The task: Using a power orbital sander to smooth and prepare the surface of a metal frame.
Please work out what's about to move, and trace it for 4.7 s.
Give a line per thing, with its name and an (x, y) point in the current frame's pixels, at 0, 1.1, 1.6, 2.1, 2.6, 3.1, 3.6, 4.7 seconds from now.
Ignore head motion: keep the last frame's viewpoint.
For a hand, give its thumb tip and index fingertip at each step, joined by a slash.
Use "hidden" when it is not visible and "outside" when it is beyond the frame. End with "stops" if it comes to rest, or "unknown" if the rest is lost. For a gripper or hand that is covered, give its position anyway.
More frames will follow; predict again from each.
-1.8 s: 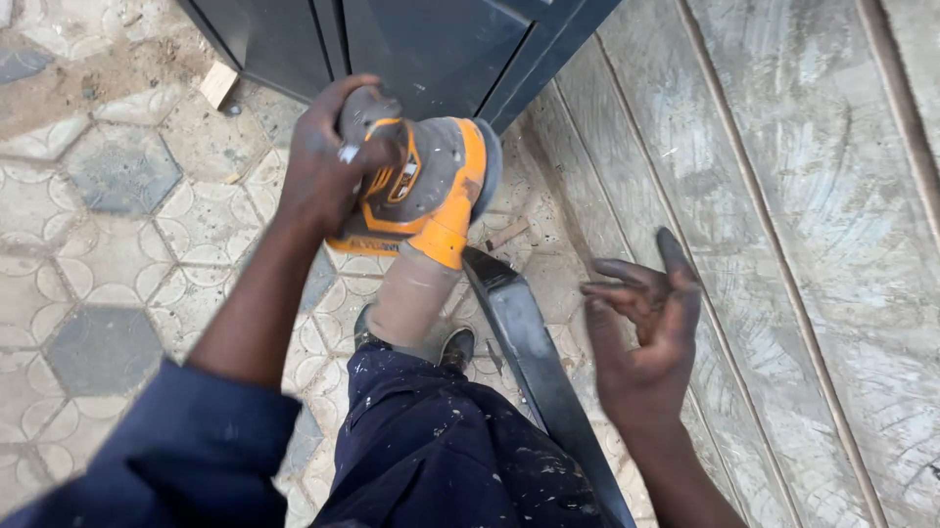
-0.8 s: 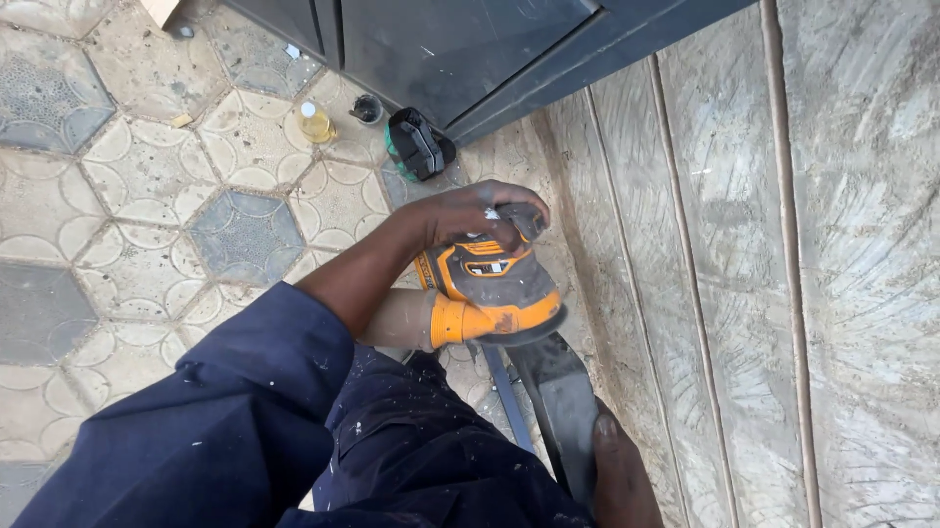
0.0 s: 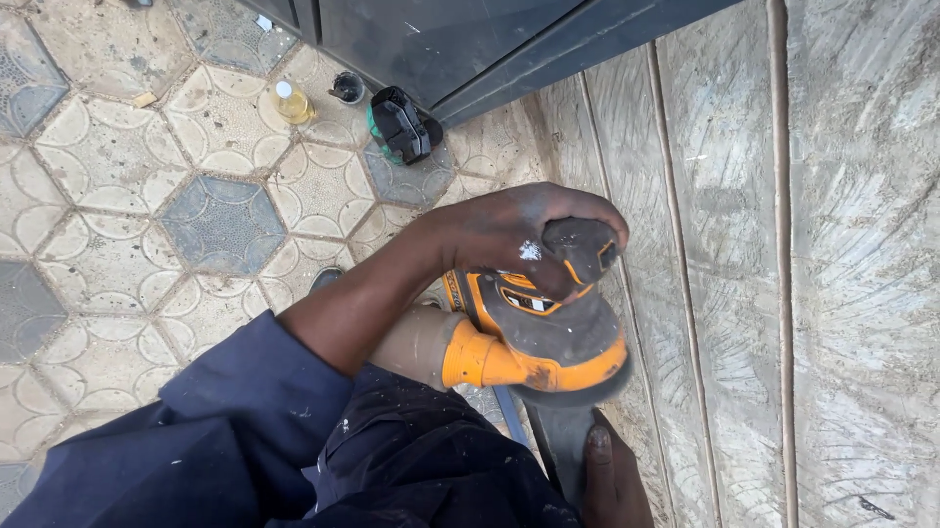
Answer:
orange and grey orbital sander: (539, 320) (482, 287) (518, 330) (510, 300) (501, 278) (458, 264) (495, 242) (422, 161)
black rectangular metal frame: (564, 440) (576, 397) (591, 430) (603, 397) (598, 383) (576, 344) (579, 350) (517, 324)
left hand: (561, 287)/(620, 251) (518, 260)/(544, 234) (549, 307)/(611, 265) (536, 271)/(578, 238) (537, 241)/(567, 221) (481, 231)/(492, 213) (518, 199)/(525, 183) (382, 131)/(399, 161)
right hand: (600, 427)/(561, 405) (620, 429)/(592, 425) (626, 421)/(600, 441) (637, 414)/(614, 425) (631, 423)/(621, 405) (568, 379)/(580, 353) (591, 355)/(598, 318) (443, 188)/(416, 116)

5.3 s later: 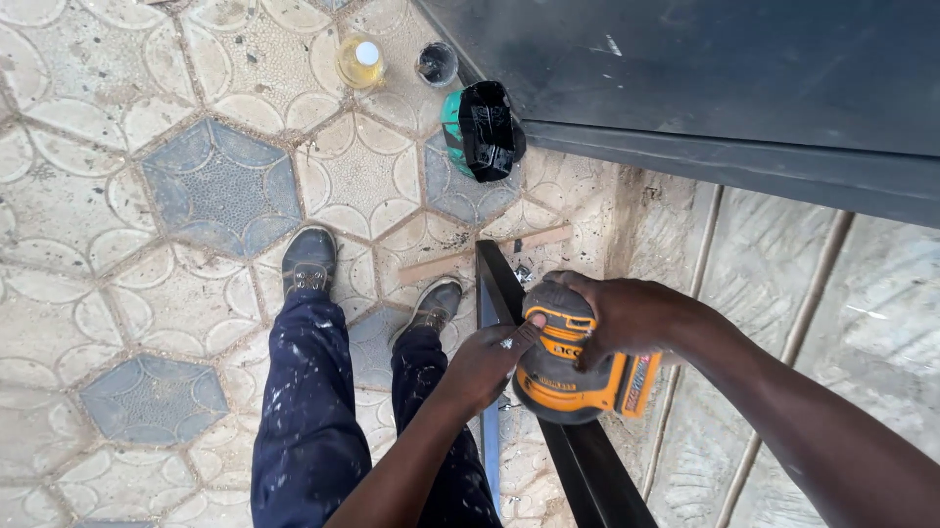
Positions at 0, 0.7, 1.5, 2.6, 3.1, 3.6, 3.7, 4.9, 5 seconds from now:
orange and grey orbital sander: (573, 352) (584, 341) (610, 349) (554, 296) (537, 261) (521, 236) (519, 232) (503, 218) (502, 217)
black rectangular metal frame: (580, 447) (582, 458) (588, 439) (588, 439) (524, 314) (514, 293) (516, 294) (515, 276) (514, 277)
left hand: (547, 315)/(545, 336) (502, 373)/(525, 382) (574, 315)/(574, 294) (535, 271)/(539, 275) (519, 247)/(524, 246) (499, 247)/(497, 244) (499, 254)/(493, 249) (497, 274)/(529, 291) (498, 275)/(528, 292)
right hand: (577, 371)/(557, 280) (596, 360)/(565, 271) (629, 361)/(598, 278) (552, 305)/(543, 241) (534, 267)/(535, 218) (513, 241)/(519, 198) (511, 235)/(516, 194) (498, 215)/(520, 185) (495, 213)/(518, 190)

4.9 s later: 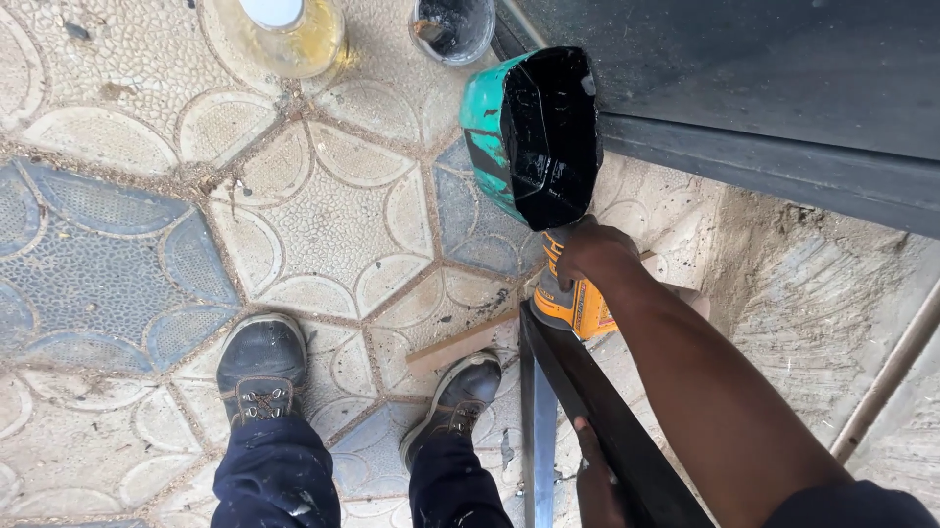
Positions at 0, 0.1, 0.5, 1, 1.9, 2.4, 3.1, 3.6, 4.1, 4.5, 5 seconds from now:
orange and grey orbital sander: (570, 290) (567, 286) (578, 293) (594, 317) (626, 347) outside hidden outside hidden hidden hidden
black rectangular metal frame: (609, 418) (607, 416) (615, 426) (626, 443) (627, 433) (620, 462) outside outside outside (638, 512) (638, 512)
left hand: (578, 416)/(634, 440) (578, 417)/(630, 436) (579, 426)/(633, 440) (578, 432)/(628, 446) (577, 436)/(624, 431) outside outside outside unknown
right hand: (563, 289)/(595, 231) (558, 285)/(590, 238) (569, 298)/(592, 245) (584, 323)/(607, 254) (616, 361)/(632, 277) outside/(845, 498) unknown

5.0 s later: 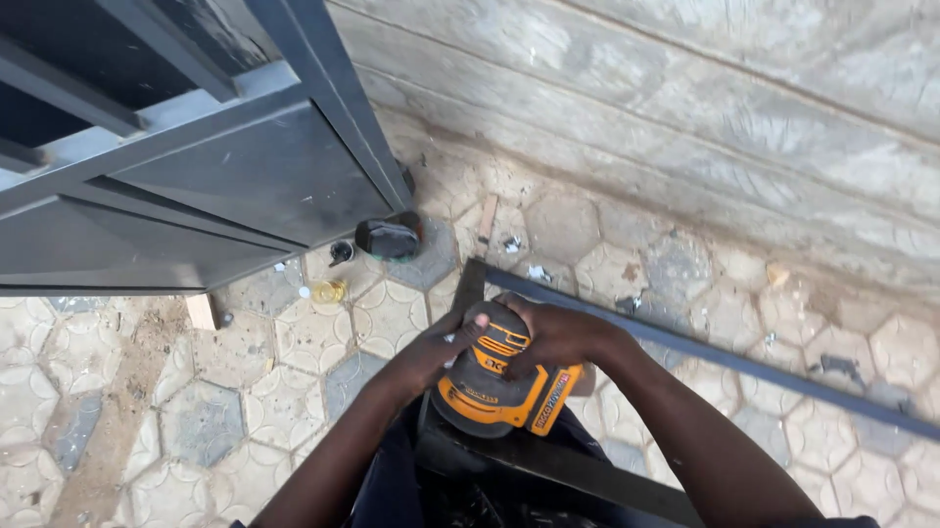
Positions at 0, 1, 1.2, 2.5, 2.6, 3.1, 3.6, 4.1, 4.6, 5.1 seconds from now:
orange and grey orbital sander: (499, 374) (473, 298) (478, 285) (496, 244) (492, 243) (501, 248) (491, 243) stops
black rectangular metal frame: (536, 462) (536, 462) (536, 462) (469, 293) stops
left hand: (504, 313)/(481, 306) (470, 294)/(474, 280) (478, 268)/(477, 272) (467, 275)/(460, 283) (467, 275)/(461, 283) (461, 270)/(460, 287) stops
right hand: (494, 391)/(494, 310) (461, 298)/(483, 274) (467, 282)/(488, 261) (490, 253)/(503, 241) (486, 252)/(499, 239) (492, 257)/(507, 244) (484, 252)/(499, 238) stops

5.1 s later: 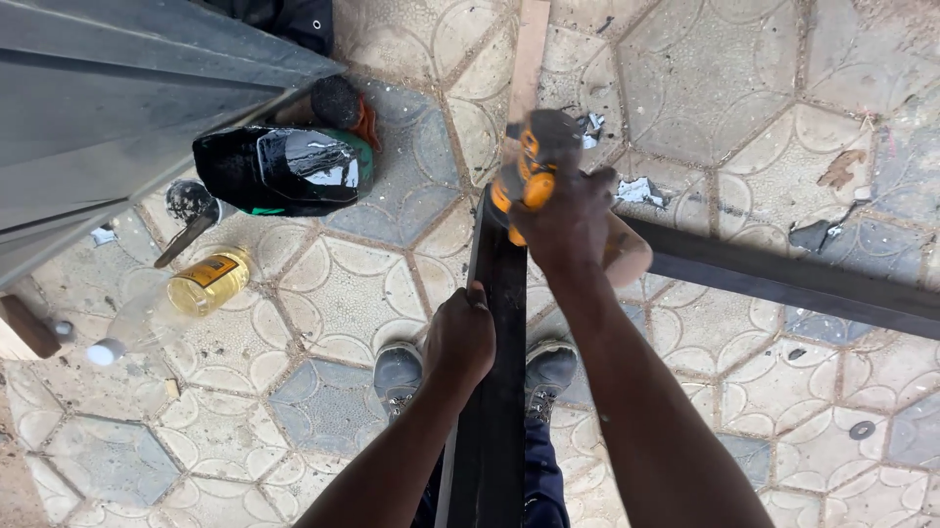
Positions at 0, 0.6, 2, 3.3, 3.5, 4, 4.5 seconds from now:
orange and grey orbital sander: (540, 179) (523, 177) (777, 245) (824, 238) (739, 217) (775, 230) hidden
black rectangular metal frame: (504, 315) (497, 311) (657, 243) (726, 237) (688, 226) (699, 223) hidden
left hand: (469, 280)/(479, 307) (458, 284)/(480, 299) (547, 357)/(506, 290) (601, 322)/(557, 255) (604, 295)/(561, 246) (622, 323)/(549, 271) unknown
right hand: (518, 211)/(559, 163) (511, 203)/(549, 158) (740, 254)/(811, 212) (781, 248)/(854, 211) (703, 231)/(770, 182) (734, 277)/(789, 213) unknown

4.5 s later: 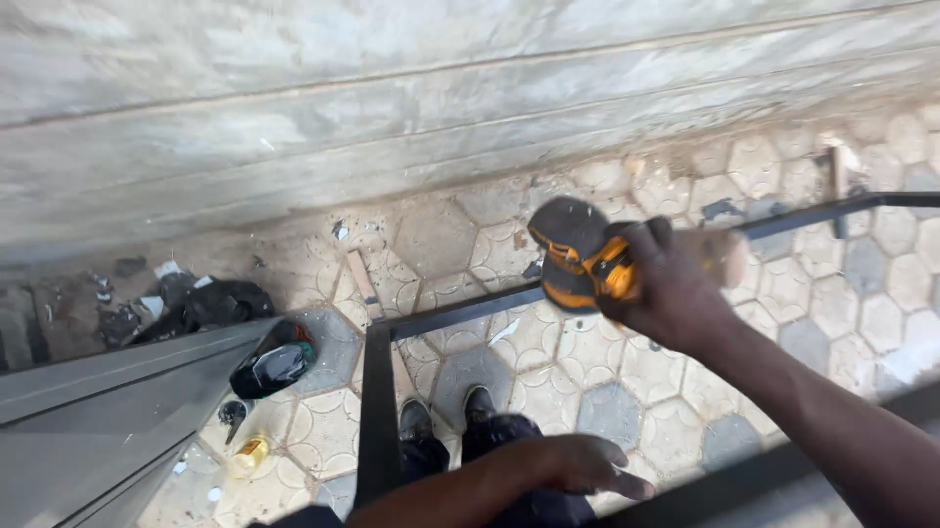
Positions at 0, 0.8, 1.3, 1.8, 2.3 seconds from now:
orange and grey orbital sander: (590, 258) outside outside (818, 302) (754, 294)
black rectangular metal frame: (485, 308) (660, 308) (616, 231) (642, 124) (677, 96)
left hand: (647, 489)/(617, 466) (624, 366)/(582, 328) (605, 281)/(547, 233) (502, 194)/(487, 113) (498, 185)/(480, 93)
right hand: (605, 307)/(621, 241) (916, 382)/outside outside (891, 364)/(837, 324) (812, 314)/(769, 294)

